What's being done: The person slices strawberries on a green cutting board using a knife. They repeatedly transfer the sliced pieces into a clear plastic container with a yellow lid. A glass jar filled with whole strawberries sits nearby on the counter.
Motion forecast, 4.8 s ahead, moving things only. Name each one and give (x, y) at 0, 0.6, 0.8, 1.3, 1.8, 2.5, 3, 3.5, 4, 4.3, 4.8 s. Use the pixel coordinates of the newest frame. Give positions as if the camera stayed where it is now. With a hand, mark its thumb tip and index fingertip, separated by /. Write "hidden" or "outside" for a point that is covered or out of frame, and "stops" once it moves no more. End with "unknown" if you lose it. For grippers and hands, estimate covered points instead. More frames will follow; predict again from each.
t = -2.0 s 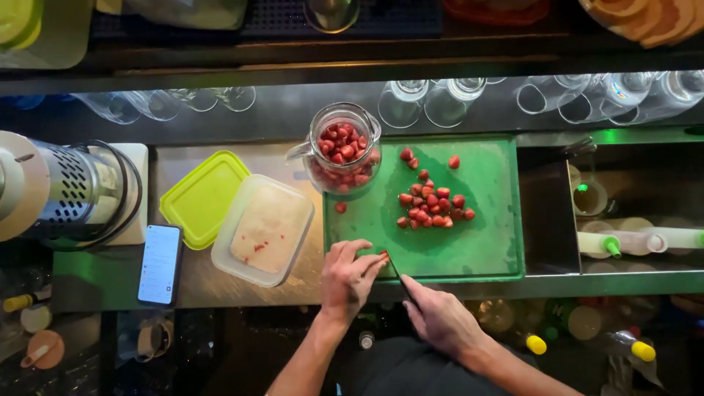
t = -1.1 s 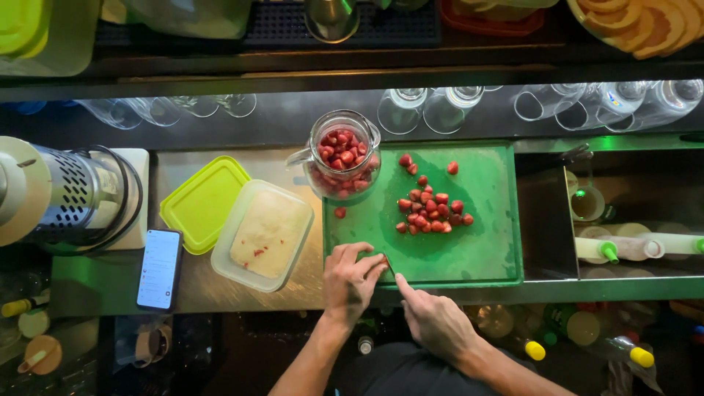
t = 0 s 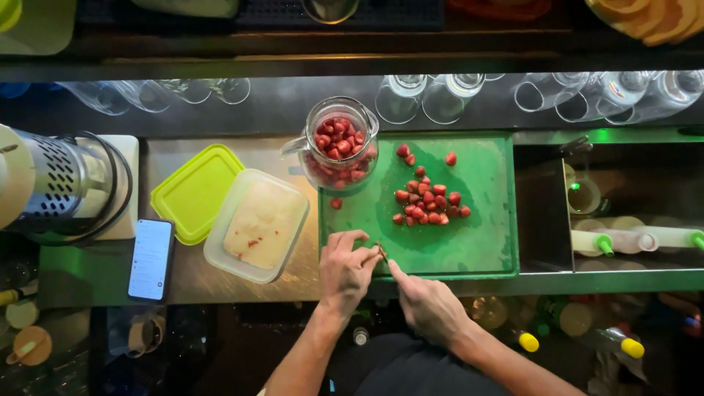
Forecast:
small paring knife: (386, 259) (384, 257) (389, 268) (382, 259) (414, 275) (393, 251) (293, 226) (398, 271) (394, 254) (391, 249) (293, 219)
cut strawberry piece: (381, 252) (379, 249) (379, 249) (378, 250) (378, 252) (374, 249) (313, 237) (246, 225) stops
left hand: (380, 257)/(376, 251) (378, 253)/(373, 252) (380, 255)/(372, 253) (373, 253)/(371, 253) (370, 254)/(375, 242) (364, 243)/(365, 241) (248, 239)/(262, 224) (341, 252)/(355, 234) (375, 260)/(378, 243) (376, 250)/(376, 242) (256, 245)/(273, 220)
right hand: (402, 294)/(392, 261) (400, 294)/(387, 260) (407, 304)/(395, 271) (396, 292)/(384, 261) (433, 292)/(422, 281) (404, 260)/(389, 253) (313, 238)/(323, 238) (422, 284)/(409, 275) (408, 263)/(401, 254) (406, 257)/(397, 252) (313, 224)/(301, 220)

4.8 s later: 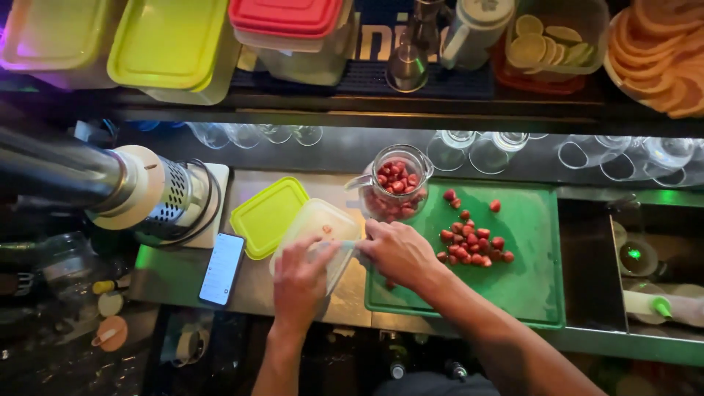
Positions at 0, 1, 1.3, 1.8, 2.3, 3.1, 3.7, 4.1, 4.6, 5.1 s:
small paring knife: (351, 244) (462, 303) (456, 296) (447, 290) (437, 283) (450, 292) (438, 287) (437, 290) (463, 306) (444, 300)
strawberry half: (389, 285) (389, 285) (389, 285) (415, 285) (415, 284) (417, 285) stops
left hand: (319, 263)/(337, 242) (414, 290)/(405, 285) (421, 290)/(423, 269) (429, 286)/(427, 279) stops
right hand: (368, 251)/(358, 246) (478, 318)/(470, 305) (488, 321)/(462, 295) (477, 310)/(454, 290) (471, 306)/(446, 284) (483, 310)/(457, 292) (469, 313)/(443, 290) (473, 315)/(444, 292) (500, 334)/(473, 306) (454, 331)/(449, 299)

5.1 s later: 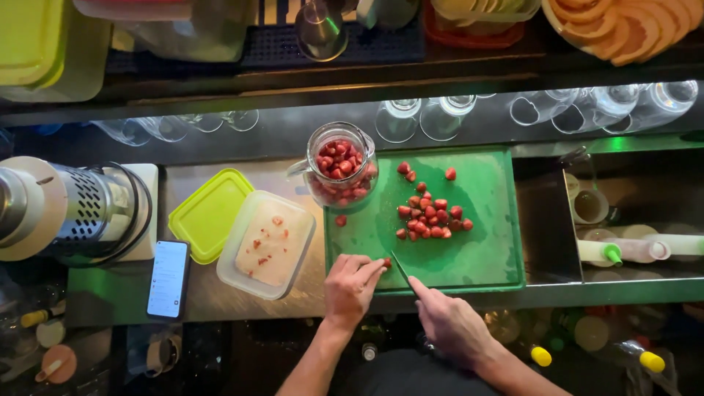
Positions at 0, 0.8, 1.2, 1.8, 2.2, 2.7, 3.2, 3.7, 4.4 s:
right hand: (418, 308)/(411, 276) (409, 309)/(404, 279) (406, 300)/(398, 272) (409, 309)/(401, 280) (415, 318)/(403, 286) (406, 306)/(397, 277) (408, 310)/(397, 281) (412, 315)/(400, 284) (440, 281)/(419, 267)

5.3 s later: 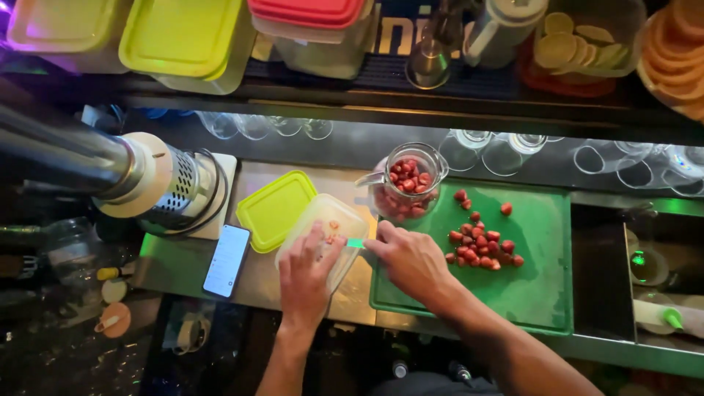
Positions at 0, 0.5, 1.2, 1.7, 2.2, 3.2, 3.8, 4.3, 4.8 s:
small paring knife: (359, 243) (466, 311) (443, 273) (376, 247) (439, 277) (427, 280) (500, 322) (486, 313) (437, 313)
small red strawberry: (392, 235) (392, 235) (392, 235) (392, 235) (392, 235) (392, 235) (410, 261) (427, 284) (421, 293)
left hand: (326, 258)/(342, 239) (383, 275)/(385, 267) (393, 271)/(399, 255) (326, 280)/(330, 242) (399, 272)/(399, 260) (316, 257)/(322, 244) (404, 244)/(403, 234) (434, 291)/(430, 280) (422, 297)/(421, 291)
right hand: (380, 252)/(368, 247) (493, 325)/(477, 312) (472, 284)/(453, 274) (407, 255)/(388, 247) (461, 292)/(450, 279) (449, 294)/(437, 282) (513, 333)/(501, 317) (502, 342)/(492, 312) (449, 344)/(444, 316)

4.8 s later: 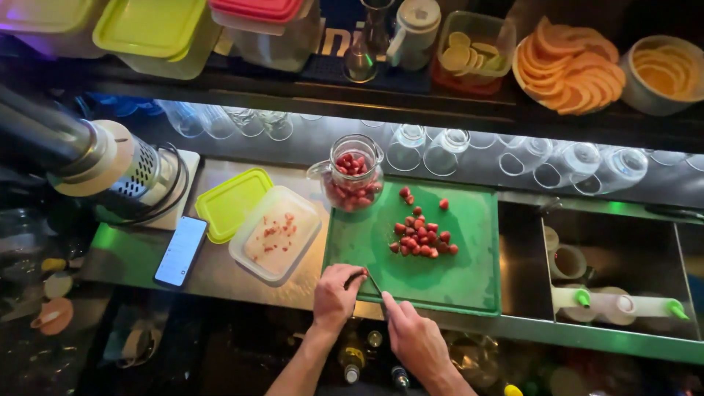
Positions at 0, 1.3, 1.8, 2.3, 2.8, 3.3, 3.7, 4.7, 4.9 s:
small paring knife: (378, 290) (374, 285) (366, 304) (400, 315) (393, 304) (397, 295) (390, 281) stops
left hand: (365, 276)/(364, 270) (361, 272)/(360, 269) (355, 278)/(354, 273) (366, 275)/(361, 269) (359, 266)/(351, 263) (361, 273)/(356, 265) (368, 276)/(367, 271) stops
right hand: (388, 318)/(384, 293) (391, 323)/(380, 289) (377, 322)/(368, 302) (411, 336)/(403, 315) (406, 328)/(399, 306) (414, 312)/(403, 296) (412, 307)/(396, 281) (405, 303)/(389, 280) (412, 300)/(395, 280)

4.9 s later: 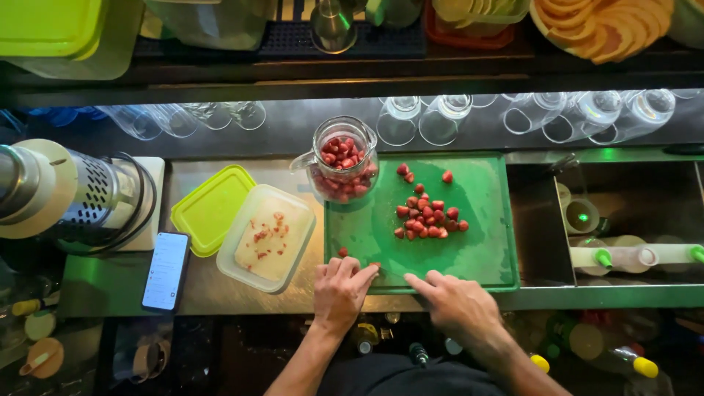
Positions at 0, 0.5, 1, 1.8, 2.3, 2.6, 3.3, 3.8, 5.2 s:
small paring knife: (399, 275) (389, 271) (391, 275) (391, 275) (413, 288) (417, 281) (396, 276) (398, 275) (392, 277)
right hand: (428, 292)/(407, 272) (415, 295)/(395, 271) (424, 299)/(398, 274) (419, 296)/(397, 274) (442, 311)/(421, 289) (433, 309)/(424, 280) (410, 306)/(401, 278) (413, 305)/(403, 278) (408, 304)/(397, 278)

